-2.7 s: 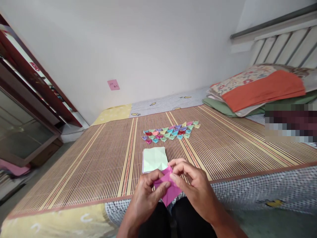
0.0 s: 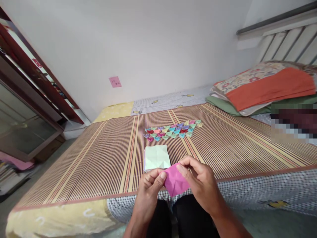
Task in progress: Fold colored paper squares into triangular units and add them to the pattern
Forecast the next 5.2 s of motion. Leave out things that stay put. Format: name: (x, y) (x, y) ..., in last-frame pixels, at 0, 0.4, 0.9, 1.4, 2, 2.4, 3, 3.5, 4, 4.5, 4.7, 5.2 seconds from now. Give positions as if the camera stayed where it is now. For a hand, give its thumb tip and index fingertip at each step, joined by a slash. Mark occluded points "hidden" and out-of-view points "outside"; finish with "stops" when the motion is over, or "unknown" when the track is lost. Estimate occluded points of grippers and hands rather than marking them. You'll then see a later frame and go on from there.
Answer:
pink origami paper: (175, 180) (174, 177) (174, 188) (170, 181) (167, 181) (174, 190) (178, 181) (181, 202) (166, 171) (179, 175) (180, 175) (180, 180)
left hand: (167, 170)/(167, 186) (164, 173)/(169, 183) (180, 180)/(171, 184) (168, 172)/(166, 178) (170, 173)/(164, 181) (180, 184)/(169, 189) (173, 178)/(170, 187) (183, 192)/(174, 192) (164, 172)/(161, 170) (181, 183)/(180, 178) (176, 179)/(170, 177) (182, 187)/(176, 183)
right hand: (179, 164)/(180, 174) (181, 162)/(182, 171) (172, 169)/(176, 178) (170, 174)/(180, 183) (172, 172)/(176, 180) (171, 171)/(174, 181) (178, 163)/(180, 174) (169, 182)/(174, 186) (167, 182)/(164, 171) (176, 177)/(177, 179) (181, 176)/(184, 181) (180, 181)/(195, 189)

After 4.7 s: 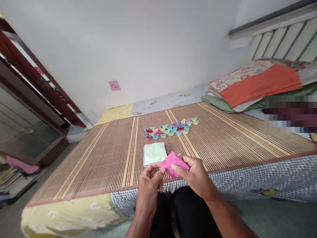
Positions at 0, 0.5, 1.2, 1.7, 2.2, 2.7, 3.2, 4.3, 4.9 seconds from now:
pink origami paper: (172, 164) (173, 169) (167, 165) (164, 165) (164, 164) (163, 165) (165, 159) (164, 163) (163, 168)
left hand: (168, 167)/(164, 167) (173, 173)/(169, 172) (171, 168)/(168, 167) (168, 167)/(166, 167) (167, 167)/(164, 168) (166, 166)/(159, 173) (165, 165)/(163, 167) (164, 164)/(159, 169) (166, 164)/(160, 160)
right hand: (173, 165)/(176, 170) (173, 170)/(185, 176) (173, 162)/(173, 165) (169, 164)/(169, 170) (169, 163)/(170, 172) (168, 162)/(170, 168) (171, 160)/(173, 165) (169, 162)/(173, 168) (169, 167)/(173, 174)

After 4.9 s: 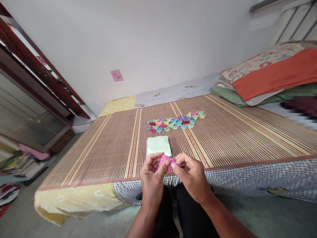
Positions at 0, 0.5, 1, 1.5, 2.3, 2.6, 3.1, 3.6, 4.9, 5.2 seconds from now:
pink origami paper: (167, 163) (167, 164) (166, 165) (169, 166) (168, 167) (169, 166) (167, 166) (166, 164) (170, 167) (170, 169)
left hand: (170, 159)/(164, 155) (169, 160)/(164, 156) (169, 161)/(165, 158) (167, 159)/(163, 159) (169, 160)/(163, 155) (169, 160)/(166, 157) (167, 159)/(167, 165) (162, 158)/(163, 162) (169, 161)/(169, 166) (170, 162)/(169, 169)
right hand: (173, 162)/(178, 170) (172, 162)/(176, 170) (172, 162)/(175, 170) (170, 163)/(173, 166) (169, 164)/(168, 166) (170, 162)/(171, 168) (171, 161)/(170, 162) (174, 161)/(173, 164) (174, 161)/(176, 167) (171, 164)/(170, 167)

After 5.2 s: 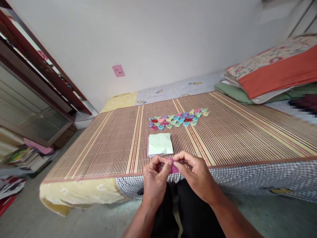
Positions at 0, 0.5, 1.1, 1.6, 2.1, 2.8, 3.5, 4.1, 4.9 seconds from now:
pink origami paper: (172, 167) (175, 168) (174, 158) (179, 154) (172, 161) (170, 163) (167, 161) stops
left hand: (173, 159)/(172, 167) (175, 160)/(174, 166) (174, 160)/(171, 165) (158, 157)/(160, 161) (178, 164)/(175, 167) (173, 163)/(173, 169) (169, 161)/(167, 166) (167, 160)/(167, 161) (169, 160)/(168, 166)
right hand: (173, 161)/(173, 164) (169, 166)/(176, 172) (174, 156)/(174, 162) (178, 152)/(179, 158) (172, 160)/(175, 165) (174, 161)/(176, 167) (171, 167)/(177, 173) (170, 164)/(173, 164) (175, 160)/(171, 162)

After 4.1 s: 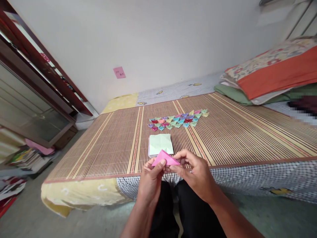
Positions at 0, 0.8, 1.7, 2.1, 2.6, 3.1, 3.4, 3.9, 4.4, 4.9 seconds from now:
pink origami paper: (165, 159) (165, 159) (168, 163) (168, 163) (167, 162) (167, 162) (168, 163) (167, 165) (168, 167) (167, 163)
left hand: (167, 160)/(167, 161) (168, 160)/(168, 166) (173, 164)/(172, 172) (173, 164)/(171, 172) (172, 162)/(170, 170) (174, 164)/(170, 173) (173, 163)/(170, 172) (173, 164)/(170, 171) (172, 163)/(171, 174) (164, 157)/(165, 168)
right hand: (170, 163)/(173, 163) (175, 160)/(171, 161) (176, 159)/(177, 166) (176, 159)/(177, 164) (175, 158)/(175, 160) (176, 157)/(174, 160) (175, 157)/(174, 161) (174, 158)/(173, 163) (173, 159)/(172, 163) (168, 167)/(171, 170)

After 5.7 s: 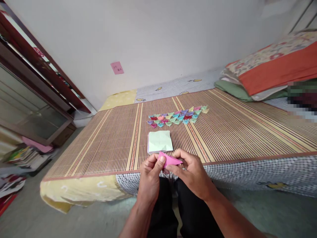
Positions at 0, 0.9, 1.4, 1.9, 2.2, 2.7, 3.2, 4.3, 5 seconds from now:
pink origami paper: (169, 160) (163, 159) (166, 164) (169, 166) (171, 167) (171, 164) (173, 162) (169, 163) (168, 164)
left hand: (165, 155)/(167, 165) (161, 154)/(163, 165) (170, 164)/(169, 166) (173, 166)/(176, 170) (176, 167)/(171, 171) (162, 155)/(165, 167) (163, 157)/(168, 163) (165, 161)/(170, 163) (170, 163)/(171, 160)
right hand: (166, 165)/(172, 166) (180, 157)/(185, 169) (173, 162)/(174, 166) (173, 166)/(171, 164) (175, 160)/(178, 167) (174, 153)/(176, 162) (176, 152)/(175, 160) (173, 153)/(172, 160) (172, 154)/(172, 162)

